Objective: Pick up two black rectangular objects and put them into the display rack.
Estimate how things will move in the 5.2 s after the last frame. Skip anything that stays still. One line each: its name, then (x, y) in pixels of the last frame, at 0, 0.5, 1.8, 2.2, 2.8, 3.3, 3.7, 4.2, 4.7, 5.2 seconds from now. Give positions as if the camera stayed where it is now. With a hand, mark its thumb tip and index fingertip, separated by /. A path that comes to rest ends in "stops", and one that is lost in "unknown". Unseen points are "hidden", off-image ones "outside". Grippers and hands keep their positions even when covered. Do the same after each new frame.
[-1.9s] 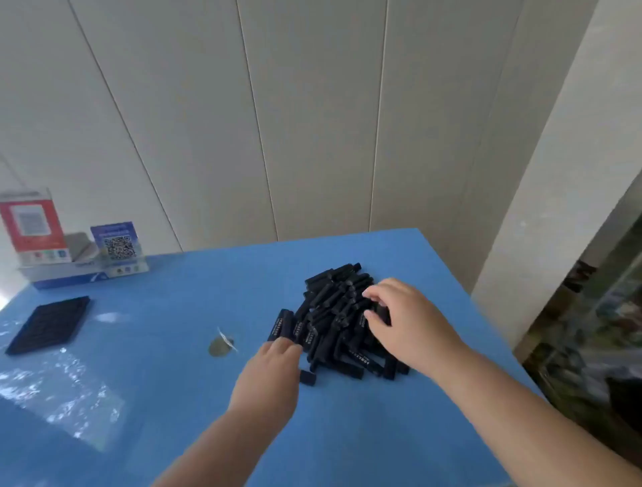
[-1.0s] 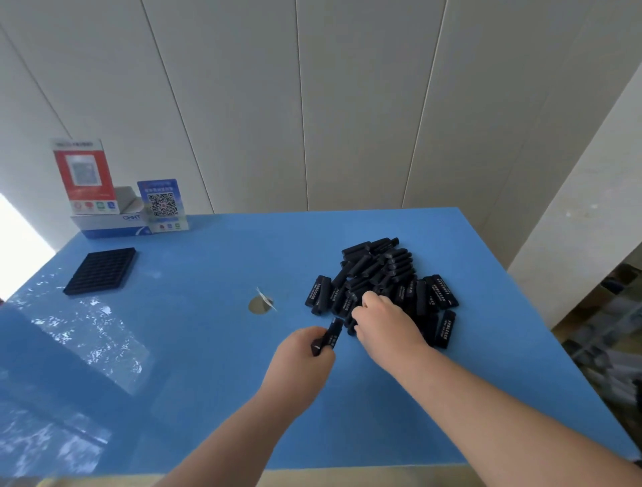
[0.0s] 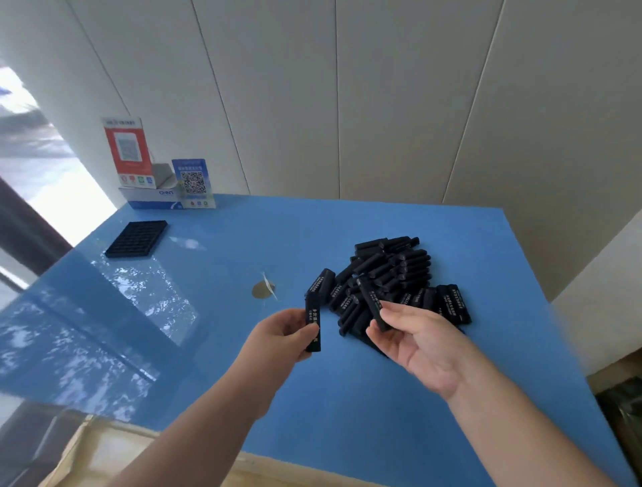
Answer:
black lighter: (313, 322) (133, 349) (57, 250) (114, 213) (131, 220) stops
black lighter: (372, 301) (179, 330) (85, 245) (114, 223) (136, 213) (138, 215) (143, 219) stops
left hand: (313, 326)/(321, 318) (149, 354)/(155, 343) (67, 260)/(74, 250) (118, 220)/(122, 217) (132, 227)/(137, 223) (134, 226)/(138, 223) (135, 227)/(141, 222) (117, 233)/(123, 221) (84, 261)/(91, 238) (135, 340)/(148, 306)
right hand: (378, 317)/(368, 309) (189, 340)/(184, 342) (89, 252)/(88, 246) (117, 234)/(114, 228) (139, 220)/(136, 215) (141, 223)/(138, 215) (145, 227)/(144, 221) (149, 236)/(153, 226) (128, 272)/(142, 255) (200, 370)/(227, 341)

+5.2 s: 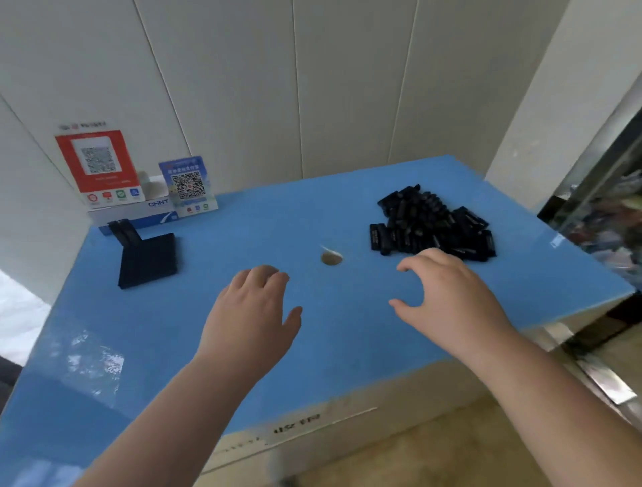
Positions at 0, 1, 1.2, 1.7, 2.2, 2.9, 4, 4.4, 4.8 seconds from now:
black lighter: hidden hidden hidden hidden (459, 224) (456, 217) (407, 236) (315, 314) (195, 368)
black lighter: hidden hidden (466, 224) (466, 224) (466, 223) (453, 222) (420, 225) (328, 282) (236, 326)
left hand: (299, 306)/(284, 275) (450, 234)/(440, 226) (465, 229)/(456, 230) (451, 227)/(457, 226) (455, 232)/(458, 235) (454, 224)/(453, 225) (416, 241)/(413, 235) (323, 314)/(323, 311) (205, 368)/(204, 360)
right hand: (388, 297)/(396, 265) (493, 228)/(491, 214) (497, 226)/(492, 214) (503, 228)/(495, 219) (477, 226)/(478, 222) (460, 224)/(470, 222) (430, 219)/(423, 223) (337, 286)/(328, 285) (235, 337)/(227, 335)

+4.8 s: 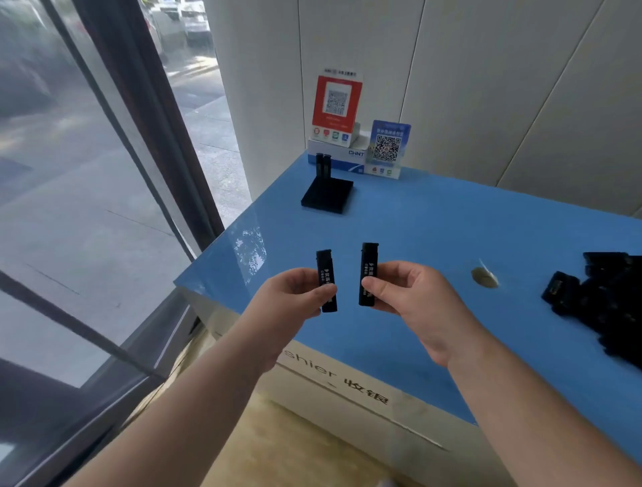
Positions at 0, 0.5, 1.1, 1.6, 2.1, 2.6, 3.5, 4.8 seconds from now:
black lighter: (327, 281) (297, 207) (306, 150) (336, 159) (334, 167) (330, 187) (324, 192) (325, 194)
black lighter: (368, 274) (333, 205) (336, 179) (339, 171) (343, 177) (345, 185) (334, 198) (333, 196)
black grid display rack: (328, 195) (328, 195) (328, 195) (328, 195) (331, 199) (322, 222) stops
left hand: (333, 286)/(335, 281) (301, 215)/(305, 209) (310, 162)/(310, 156) (335, 165)/(337, 162) (333, 174)/(332, 169) (328, 193)/(326, 189) (322, 197)/(329, 191) (412, 295)/(423, 264)
right hand: (366, 279)/(361, 274) (331, 207)/(329, 203) (335, 183)/(331, 175) (338, 175)/(335, 171) (342, 182)/(340, 178) (341, 194)/(343, 188) (335, 208)/(333, 199) (510, 360)/(555, 336)

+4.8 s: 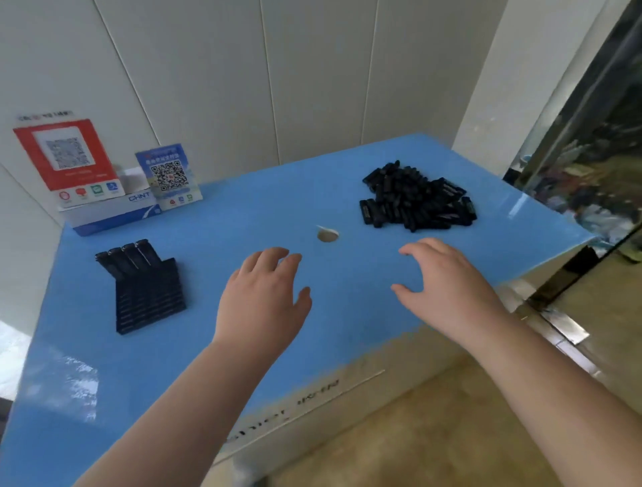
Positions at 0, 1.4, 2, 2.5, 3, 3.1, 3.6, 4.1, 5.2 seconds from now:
black lighter: hidden hidden hidden (445, 182) (447, 179) (445, 179) (421, 195) (333, 263) (128, 300)
black lighter: hidden (467, 212) (467, 212) (466, 210) (475, 192) (471, 182) (435, 194) (354, 245) (170, 276)
left hand: (304, 289)/(293, 258) (443, 205)/(431, 197) (439, 204)/(443, 200) (439, 188)/(443, 182) (447, 185)/(453, 185) (447, 185)/(450, 184) (421, 199)/(418, 194) (333, 272)/(335, 265) (137, 307)/(138, 296)
right hand: (392, 280)/(399, 244) (477, 202)/(476, 189) (476, 198)/(470, 191) (462, 204)/(465, 196) (472, 190)/(472, 189) (470, 180)/(470, 180) (433, 192)/(430, 189) (352, 247)/(346, 241) (173, 280)/(167, 273)

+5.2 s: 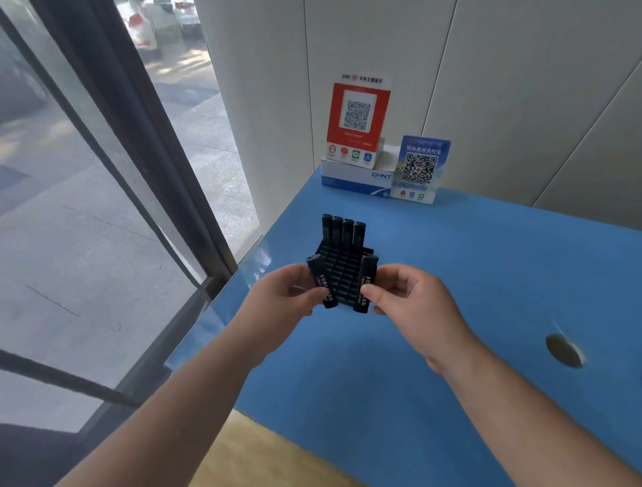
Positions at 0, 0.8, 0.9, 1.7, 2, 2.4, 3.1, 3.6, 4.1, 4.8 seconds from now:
black lighter: (322, 281) (329, 235) stops
black lighter: (365, 283) (349, 241) (349, 241) (342, 239) stops
left hand: (324, 289)/(330, 281) (321, 240)/(323, 237) (321, 242)/(324, 239) (322, 243)/(320, 238) (323, 244)/(317, 238) (313, 237)/(315, 223) (434, 334)/(447, 288) outside outside outside
right hand: (364, 288)/(365, 279) (345, 245)/(344, 237) (345, 246)/(347, 236) (340, 245)/(339, 237) (340, 243)/(339, 239) (352, 255)/(351, 247) (575, 427)/(610, 400) outside outside outside

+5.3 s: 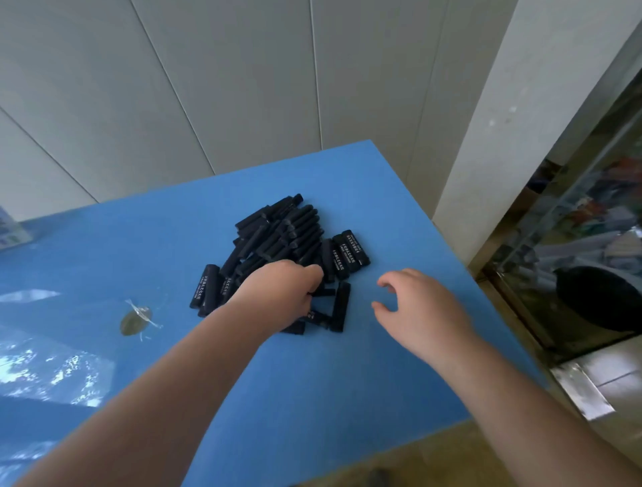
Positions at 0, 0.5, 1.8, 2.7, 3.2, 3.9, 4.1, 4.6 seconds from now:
black lighter: hidden (305, 274) (296, 273) (135, 342) outside outside outside outside
black lighter: (340, 306) (339, 307) (358, 265) (190, 318) outside outside outside outside
left hand: (301, 287)/(304, 284) (301, 279)/(305, 266) (303, 275)/(304, 271) (142, 345)/(138, 336) outside outside outside outside
right hand: (375, 299)/(378, 281) (337, 299)/(349, 287) (349, 256)/(344, 267) (177, 316)/(175, 312) outside outside outside outside

